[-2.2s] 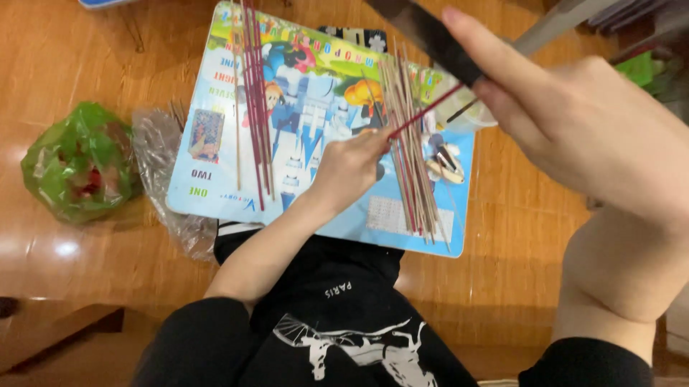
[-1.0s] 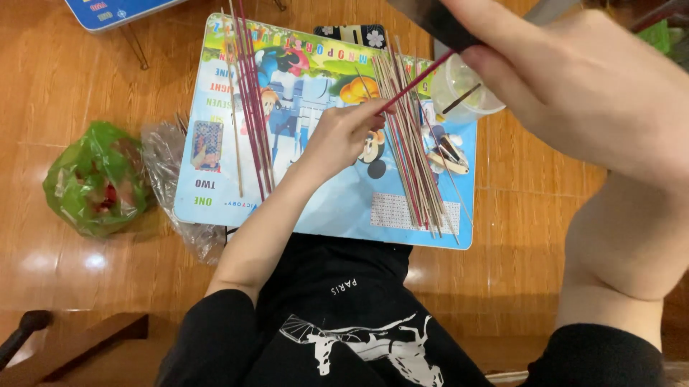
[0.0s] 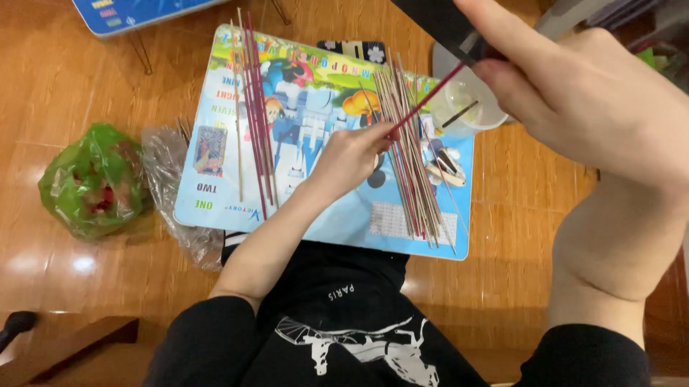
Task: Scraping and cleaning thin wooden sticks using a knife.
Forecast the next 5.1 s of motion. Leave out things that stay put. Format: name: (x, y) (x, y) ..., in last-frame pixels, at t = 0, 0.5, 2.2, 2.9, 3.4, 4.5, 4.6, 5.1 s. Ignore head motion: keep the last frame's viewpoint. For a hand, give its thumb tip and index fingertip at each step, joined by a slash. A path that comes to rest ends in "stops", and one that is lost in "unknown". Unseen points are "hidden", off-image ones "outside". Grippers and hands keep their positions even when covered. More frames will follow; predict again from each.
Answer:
knife with a green handle: (476, 45) (450, 62) (444, 190) (394, 128) (391, 138) (427, 61) (412, 61) (468, 80)
thin pale wooden stick: (238, 113) (238, 113) (238, 113) (238, 113) (241, 117) (389, 156) (389, 157) (394, 108)
right hand: (478, 81)/outside (451, 94)/(463, 3) (436, 202)/(471, 163) (384, 136)/(416, 103) (379, 149)/(406, 108) (425, 26)/(428, 38) (399, 39)/(399, 47) (462, 70)/(452, 45)

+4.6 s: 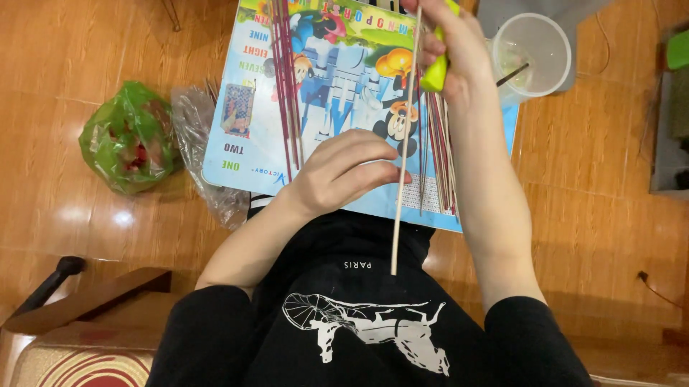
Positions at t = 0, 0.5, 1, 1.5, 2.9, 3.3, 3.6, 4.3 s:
knife with a green handle: (447, 22) (511, 45) (542, 40) (535, 45) (537, 51) (528, 49) (513, 55) (527, 50)
thin pale wooden stick: (407, 134) (424, 77) (440, 81) (448, 87) (455, 88) (461, 89) (461, 79) (464, 76)
left hand: (401, 175)/(398, 159) (418, 90)/(409, 81) (433, 97)/(422, 89) (444, 105)/(428, 96) (449, 105)/(434, 95) (461, 106)/(479, 57) (442, 103)/(458, 66) (432, 105)/(460, 64)
right hand: outside/(433, 4) (505, 32)/(496, 1) (538, 39)/(510, 43) (529, 51)/(504, 57) (530, 64)/(523, 25) (525, 77)/outside (522, 80)/outside (530, 65)/outside

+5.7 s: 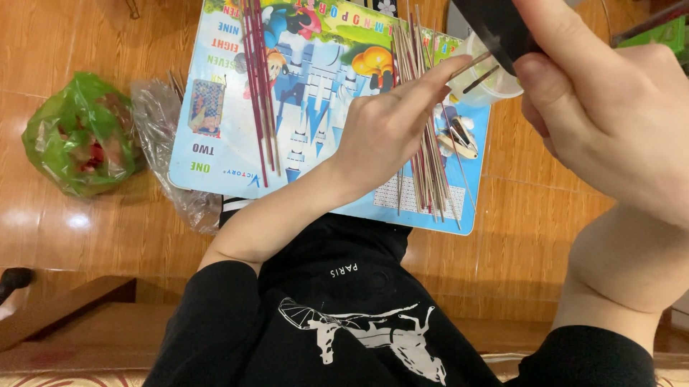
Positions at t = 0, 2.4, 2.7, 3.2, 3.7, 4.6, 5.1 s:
knife with a green handle: (517, 48) (557, 55) (500, 46) (505, 58) (524, 12) (552, 38) (516, 70)
thin pale wooden stick: (452, 76) (220, 99) stops
thin red wooden stick: hidden hidden hidden (271, 84) (367, 71) (431, 90) (434, 97)
left hand: (436, 96)/(459, 56) (264, 82)/(260, 75) (257, 73)/(257, 72) (265, 76)/(264, 76) (361, 108)/(355, 101) (423, 105)/(426, 87) (426, 109)/(425, 95)
right hand: (524, 60)/outside (563, 62)/(555, 114) (502, 66)/outside (508, 71)/outside (477, 12)/outside (511, 52)/(555, 6) (521, 91)/(520, 13)

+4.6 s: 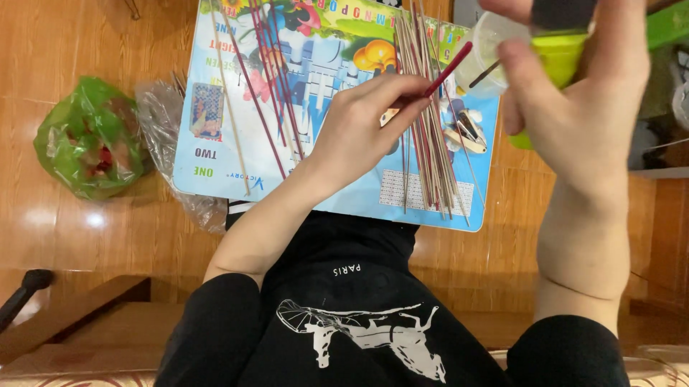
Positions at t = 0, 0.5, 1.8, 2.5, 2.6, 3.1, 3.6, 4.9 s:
knife with a green handle: (560, 30) (521, 68) (513, 69) (514, 71) (517, 72) (515, 73) (507, 67) (499, 38)
thin red wooden stick: (433, 88) (436, 95) (440, 97) (440, 97) (440, 98) (440, 99) (431, 108) (422, 79)
left hand: (425, 104)/(427, 85) (429, 108)/(427, 93) (435, 108)/(432, 93) (435, 109)/(434, 95) (436, 109)/(434, 94) (436, 111)/(433, 94) (416, 139)/(419, 88) (383, 119)/(397, 95)
right hand: (516, 46)/outside (527, 89)/(525, 6) (517, 92)/(508, 5) (516, 91)/(512, 3) (519, 90)/(513, 4) (519, 95)/(513, 9) (517, 100)/(507, 9) (515, 68)/outside

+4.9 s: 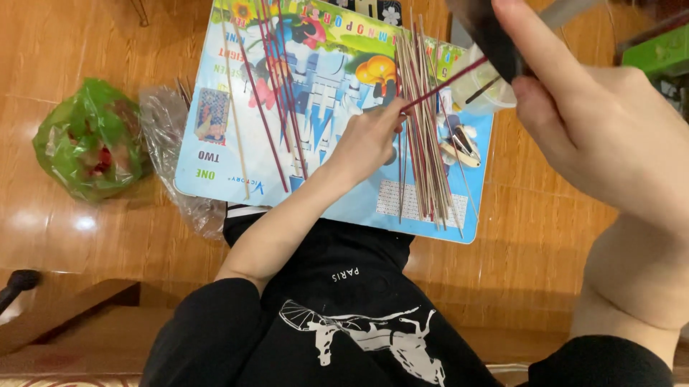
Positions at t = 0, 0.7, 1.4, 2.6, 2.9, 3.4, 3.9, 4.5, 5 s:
knife with a green handle: (508, 59) (502, 63) (533, 45) (519, 53) (574, 33) (524, 48) (540, 48) (571, 41) (519, 48)
thin red wooden stick: (428, 95) (428, 100) (432, 79) (429, 96) (448, 91) (431, 93) (438, 94) (448, 91) (436, 90)
left hand: (389, 131)/(404, 109) (396, 133)/(407, 114) (373, 119)/(387, 93) (384, 136)/(392, 121) (382, 136)/(396, 121) (379, 138)/(391, 118) (382, 135)/(391, 126) (388, 129)/(397, 118) (385, 128)/(390, 122)
right hand: (522, 87)/outside (517, 98)/(503, 11) (547, 73)/outside (525, 81)/(508, 1) (582, 69)/outside (526, 79)/outside (549, 71)/outside (540, 79)/(521, 1) (535, 83)/outside

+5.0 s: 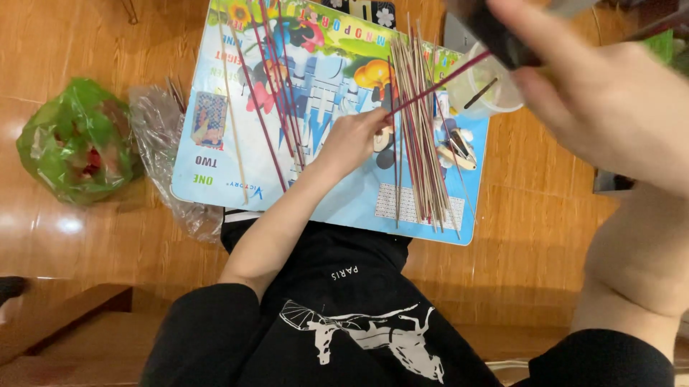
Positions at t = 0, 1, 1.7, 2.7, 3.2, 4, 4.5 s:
knife with a green handle: (515, 48) (495, 30) (498, 16) (455, 73) (420, 90) (387, 106) (433, 174)
thin red wooden stick: (431, 89) (419, 85) (411, 74) (455, 33) hidden hidden (375, 96)
left hand: (381, 127)/(385, 121) (382, 127)/(379, 121) (370, 121)/(375, 113) (461, 39)/(458, 12) (467, 20)/(480, 12) unknown
right hand: (530, 83)/outside (508, 72)/outside (494, 48)/outside (449, 94)/outside (418, 114)/(434, 68) (383, 126)/(410, 77) (418, 182)/(459, 154)

